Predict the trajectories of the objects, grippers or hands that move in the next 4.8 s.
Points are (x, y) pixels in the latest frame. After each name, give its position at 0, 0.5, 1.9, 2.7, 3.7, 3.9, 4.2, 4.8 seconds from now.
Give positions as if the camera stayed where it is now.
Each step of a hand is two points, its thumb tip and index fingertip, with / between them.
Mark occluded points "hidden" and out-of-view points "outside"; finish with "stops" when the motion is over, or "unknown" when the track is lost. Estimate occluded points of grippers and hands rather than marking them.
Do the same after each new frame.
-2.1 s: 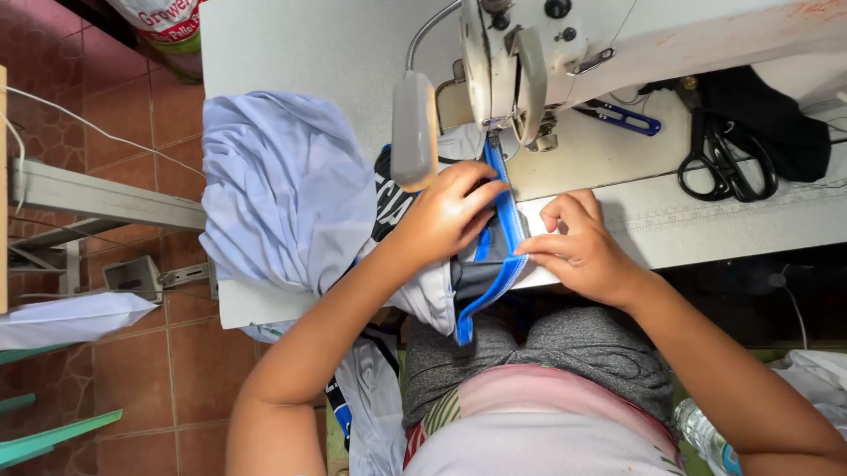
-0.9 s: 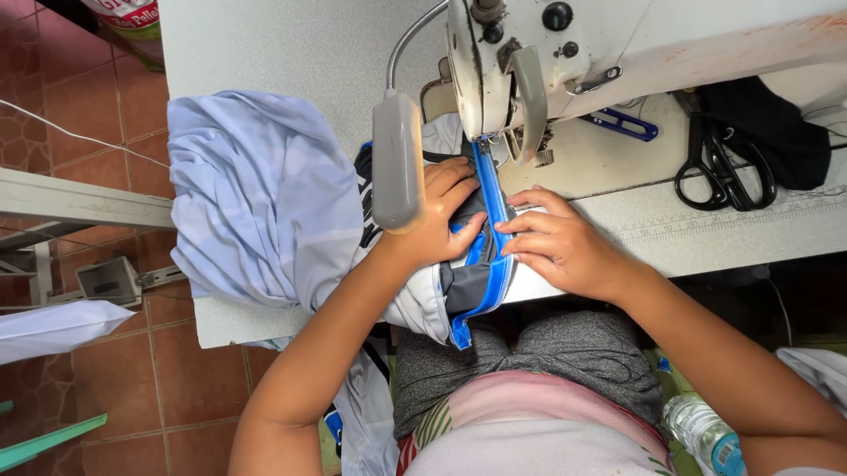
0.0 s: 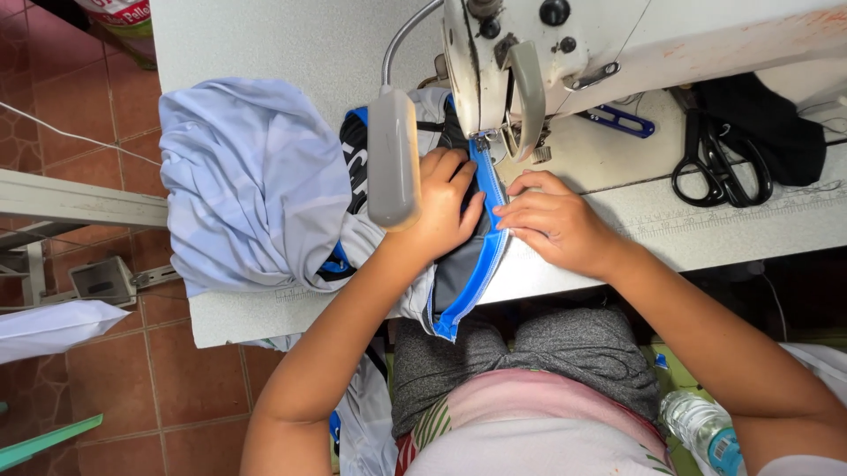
light blue jersey with blue trim: (333, 201) (334, 201) (325, 216) (321, 210) (341, 214) (338, 211) (335, 208) (325, 183)
left hand: (481, 193)/(476, 166) (473, 193)/(475, 160) (340, 286)/(340, 300) (334, 280)/(335, 299) (488, 212)/(485, 167) (485, 212)/(484, 182) (481, 208)/(481, 181) (466, 154)/(462, 123)
right hand: (506, 227)/(501, 226) (505, 226)/(498, 225) (464, 205)/(449, 189) (454, 212)/(444, 192) (515, 238)/(511, 235) (511, 241)/(504, 237) (503, 233)/(500, 230) (492, 183)/(489, 183)

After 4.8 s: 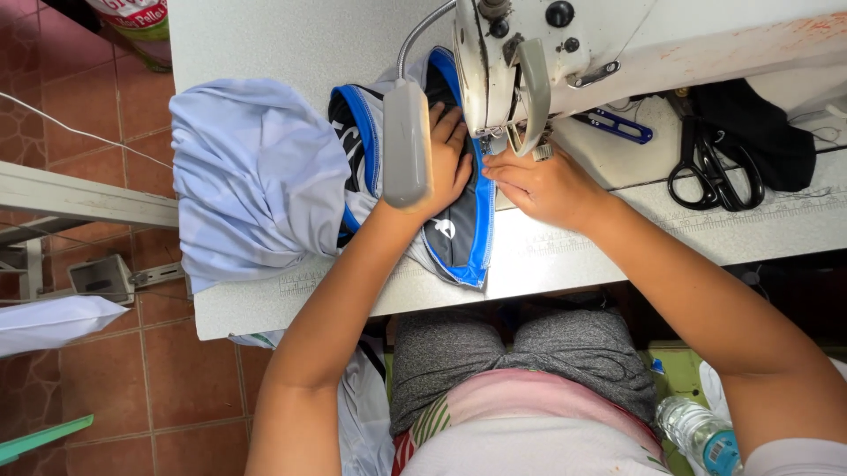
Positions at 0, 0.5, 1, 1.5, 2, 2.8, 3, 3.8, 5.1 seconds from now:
light blue jersey with blue trim: (333, 178) (337, 185) (338, 185) (339, 181) (339, 182) (335, 166) (335, 169) (340, 170) (332, 160)
left hand: (469, 154)/(466, 125) (450, 267)/(461, 255) (425, 249)/(431, 248) (417, 238)/(429, 237) (475, 198)/(488, 181) (466, 168)/(468, 145) (490, 261)/(485, 220) (465, 227)/(448, 229) (468, 158)/(465, 139)
right hand: (495, 182)/(491, 182) (496, 175)/(493, 175) (492, 184)/(468, 174) (481, 190)/(470, 187) (494, 206)/(492, 208) (495, 186)/(489, 185) (504, 187)/(487, 182) (489, 191)/(477, 185) (501, 185)/(493, 178)

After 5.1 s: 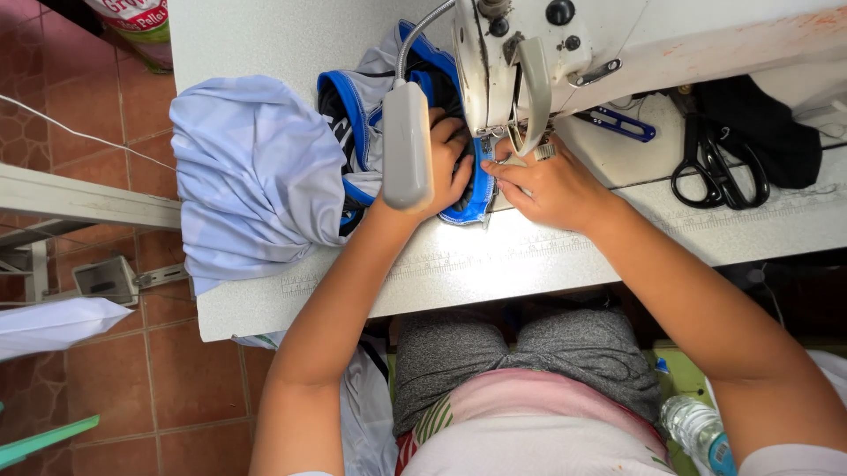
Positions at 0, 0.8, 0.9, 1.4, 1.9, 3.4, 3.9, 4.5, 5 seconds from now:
light blue jersey with blue trim: (333, 159) (306, 172) (308, 170) (327, 160) (335, 158) (332, 148) (332, 158) (320, 212) (318, 221)
blue thread snips: (615, 122) (615, 122) (615, 122) (615, 122) (615, 122) (615, 122) (615, 122) (616, 123) (536, 235)
left hand: (470, 156)/(467, 137) (470, 214)/(459, 221) (474, 212)/(464, 216) (462, 238)/(476, 220) (477, 244)/(488, 226) (470, 148)/(475, 140) (477, 180)/(474, 138) (462, 266)/(457, 260) (464, 245)/(484, 233)
right hand: (504, 183)/(496, 176) (470, 216)/(467, 207) (475, 213)/(468, 206) (488, 232)/(488, 227) (499, 218)/(496, 218) unknown

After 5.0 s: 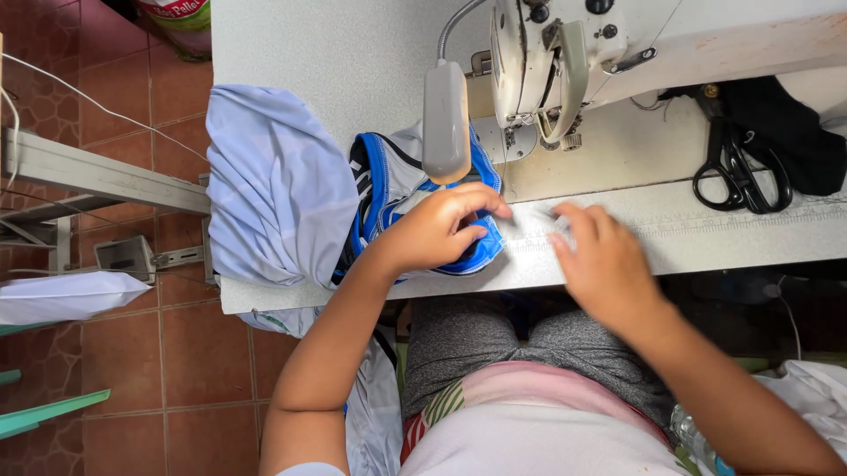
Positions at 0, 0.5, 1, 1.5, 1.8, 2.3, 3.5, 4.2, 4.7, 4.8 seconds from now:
light blue jersey with blue trim: (347, 196) (348, 195) (349, 201) (317, 217) (314, 215) (341, 218) (364, 207) (369, 204) (363, 206) (362, 207)
blue thread snips: (556, 225) (510, 222) (662, 171) stops
left hand: (486, 229)/(507, 218) (488, 232)/(507, 197) (453, 307)/(457, 292) (211, 175)/(207, 151) (213, 171)/(206, 150) (435, 281)/(431, 278) (463, 149)/(451, 119) (534, 240)/(510, 194) (482, 175)/(487, 155) (470, 167)/(472, 152)
right hand: (566, 230)/(568, 208) (524, 229)/(518, 209) (537, 228)/(501, 198) (486, 238)/(479, 236) (489, 230)/(490, 233) (519, 200)/(499, 189) (532, 235)/(540, 228) (725, 182)/(739, 158) (461, 276)/(487, 243) (472, 265)/(494, 238)

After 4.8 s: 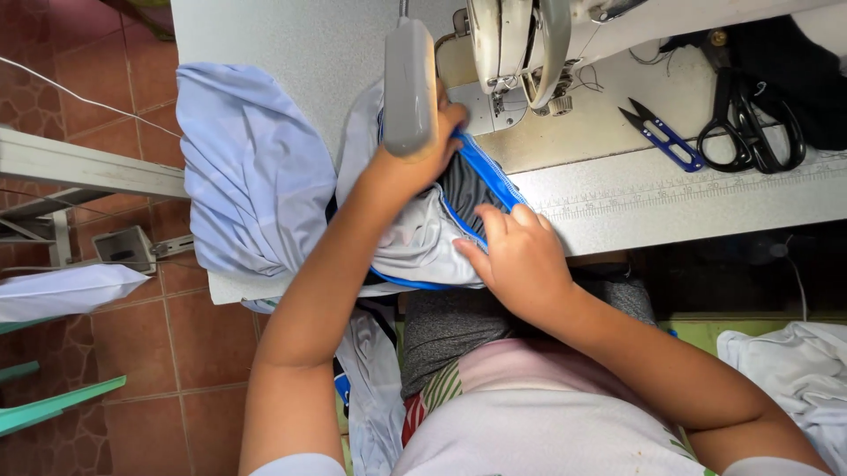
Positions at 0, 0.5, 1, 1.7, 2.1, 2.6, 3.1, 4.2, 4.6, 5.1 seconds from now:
light blue jersey with blue trim: (341, 192) (260, 219) (331, 193) (339, 206) (341, 218) (340, 214) (330, 218) (325, 227) stops
large black scissors: (736, 107) (736, 107) (736, 107) (736, 107) (736, 107) (736, 107) (746, 117) (532, 281) (530, 279) (538, 284)
left hand: (454, 143)/(455, 126) (61, 178)/(49, 186) (399, 103)/(389, 67) (479, 213)/(468, 153) (481, 257)/(459, 158) (472, 195)/(448, 154) (456, 196)/(427, 174) (462, 205)/(426, 166) (463, 205)/(427, 165) (470, 218)/(442, 171)
right hand: (460, 247)/(482, 217) (418, 346)/(387, 342) (494, 297)/(478, 287) (511, 279)/(495, 270) (491, 237)/(475, 197) (684, 140)/(682, 118) (751, 154)/(765, 169) (545, 339)/(568, 347) (546, 337)/(572, 355) (573, 334)/(593, 362)

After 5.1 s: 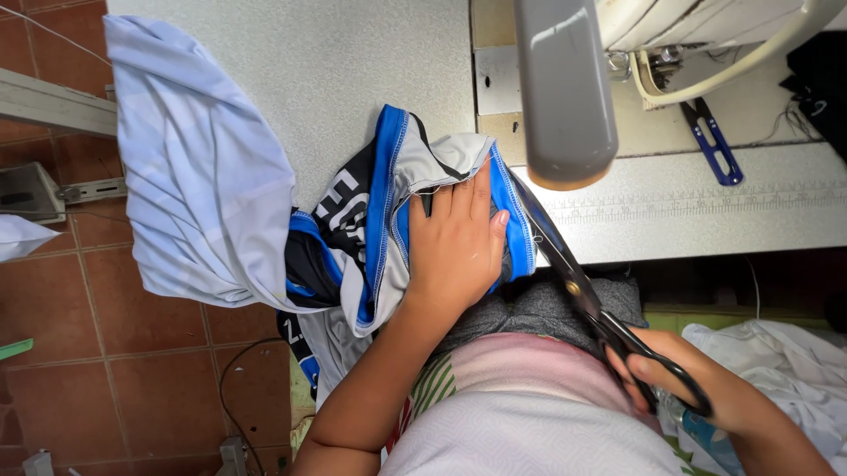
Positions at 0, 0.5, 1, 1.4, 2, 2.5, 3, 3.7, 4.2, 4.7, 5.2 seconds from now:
light blue jersey with blue trim: (324, 212) (325, 212) (325, 211) (320, 199) (330, 205) (330, 196) (339, 198) (320, 238) (336, 206) (352, 193) (340, 196)
large black scissors: (588, 301) (570, 285) (567, 281) (605, 277) (600, 318) (589, 306) (645, 293) (644, 349) (659, 370) (740, 366) (631, 316)
left hand: (505, 213)/(482, 153) (512, 215)/(479, 163) (514, 215)/(479, 160) (482, 176)/(449, 127) (510, 209)/(480, 156) (515, 203)/(483, 151) (500, 292)/(514, 285) (192, 201)/(227, 172) (465, 201)/(475, 182) (501, 167)/(497, 152) (519, 216)/(494, 166)
right hand: (625, 361)/(631, 385) (573, 353)/(601, 370) (576, 352)/(600, 376) (613, 332)/(619, 368) (615, 378)/(629, 399) (587, 369)/(618, 393) (627, 352)/(665, 363) (626, 381)/(678, 393) (649, 420)/(692, 425) (709, 417)/(749, 432) (629, 366)/(631, 386)

